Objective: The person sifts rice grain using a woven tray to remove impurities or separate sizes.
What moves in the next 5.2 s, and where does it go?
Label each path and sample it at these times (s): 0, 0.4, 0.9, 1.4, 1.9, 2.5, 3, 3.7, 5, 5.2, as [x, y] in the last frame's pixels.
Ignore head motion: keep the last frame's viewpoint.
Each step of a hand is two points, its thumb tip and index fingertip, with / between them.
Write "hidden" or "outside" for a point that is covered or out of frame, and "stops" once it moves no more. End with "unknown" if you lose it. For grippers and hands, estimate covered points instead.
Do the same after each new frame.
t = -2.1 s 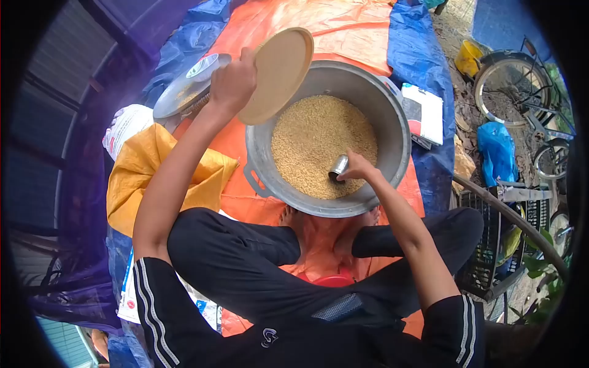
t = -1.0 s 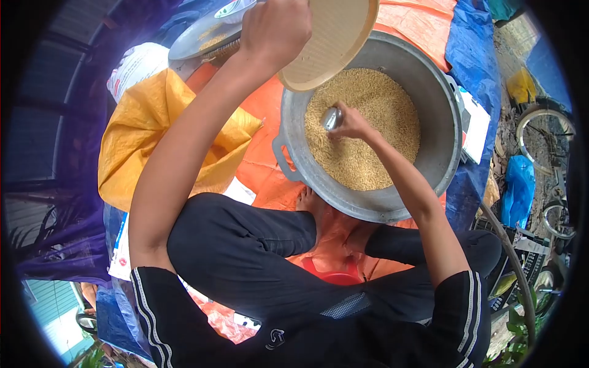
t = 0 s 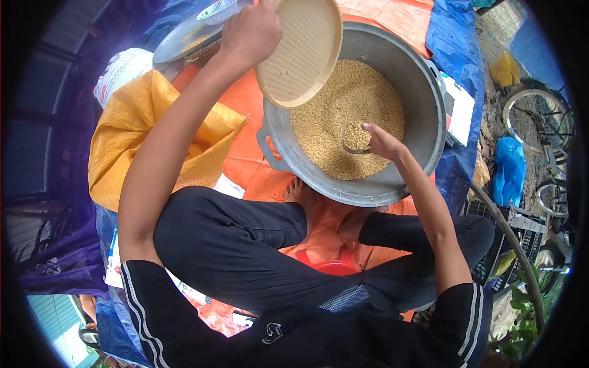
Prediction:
round woven bamboo tray: [298, 48] [293, 72] [344, 119] [351, 111] [334, 83] [368, 126] [376, 147] [384, 143] [384, 141] [376, 151]
small metal cup: [357, 138] [380, 130] [401, 88] [415, 77] [387, 160] hidden hidden hidden hidden hidden
left hand: [278, 13]/[265, 10] [275, 32]/[262, 31] [299, 83]/[295, 84] [300, 79]/[299, 82] [277, 64]/[277, 68] [295, 111]/[301, 116] [315, 135]/[318, 139] [326, 129]/[326, 133] stops
right hand: [364, 126]/[353, 125] [390, 120]/[376, 124] [391, 99]/[416, 72] [411, 107]/[408, 81] [379, 171]/[401, 143] [430, 149]/[419, 149] [422, 167]/[419, 161] [424, 169]/[425, 166] [419, 171]/[420, 171] [412, 173]/[413, 174]

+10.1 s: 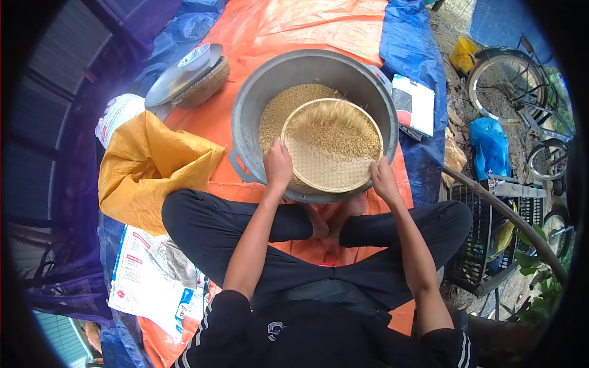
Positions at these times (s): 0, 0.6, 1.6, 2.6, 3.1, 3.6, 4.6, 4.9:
round woven bamboo tray: [331, 145] [336, 152] [331, 150] [333, 152] [332, 154] [336, 150] [336, 155] [342, 135]

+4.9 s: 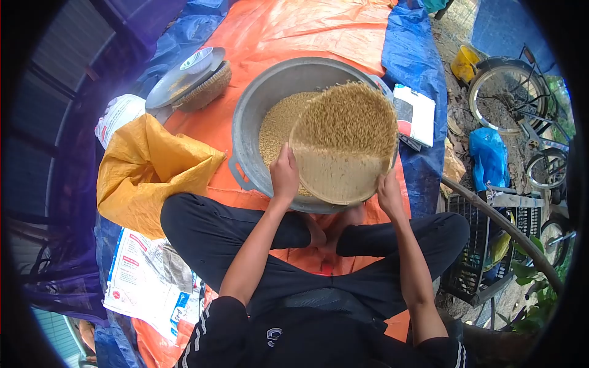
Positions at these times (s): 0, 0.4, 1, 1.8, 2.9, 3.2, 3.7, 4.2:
round woven bamboo tray: [342, 145] [344, 142] [332, 161] [337, 158] [329, 156] [331, 155] stops
left hand: [291, 149]/[292, 147] [287, 148]/[283, 136] [285, 151]/[286, 154] [287, 150]/[288, 150] [279, 150]/[280, 149] [282, 148]/[283, 145] [284, 149]/[286, 149] [285, 149]/[287, 148]

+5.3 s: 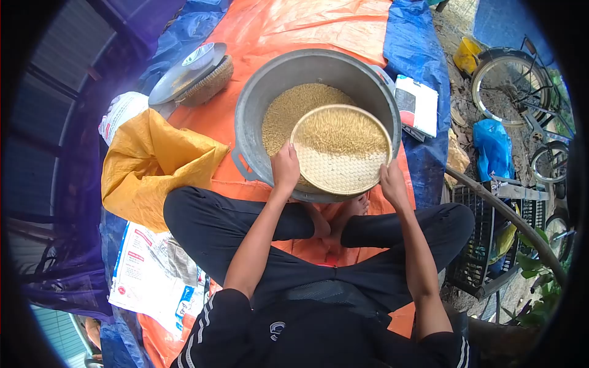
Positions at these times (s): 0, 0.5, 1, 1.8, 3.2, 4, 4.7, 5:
round woven bamboo tray: [341, 150] [340, 150] [340, 150] [339, 144] [341, 132] [338, 153] [339, 137] [338, 151]
left hand: [291, 144]/[293, 146] [291, 143]/[293, 144] [291, 142]/[292, 143] [290, 139]/[289, 132] [287, 139]/[290, 144] [291, 145]/[291, 151] [282, 139]/[287, 140] [287, 141]/[288, 148]

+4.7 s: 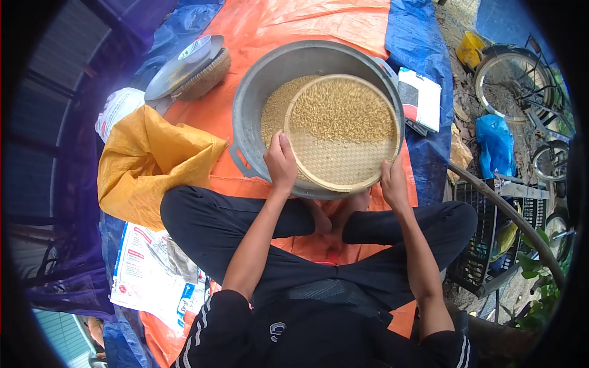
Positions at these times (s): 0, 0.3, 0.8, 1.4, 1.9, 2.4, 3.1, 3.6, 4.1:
round woven bamboo tray: [341, 132] [340, 147] [338, 151] [343, 143] [343, 142] [343, 138] [341, 135] [340, 140] [340, 142]

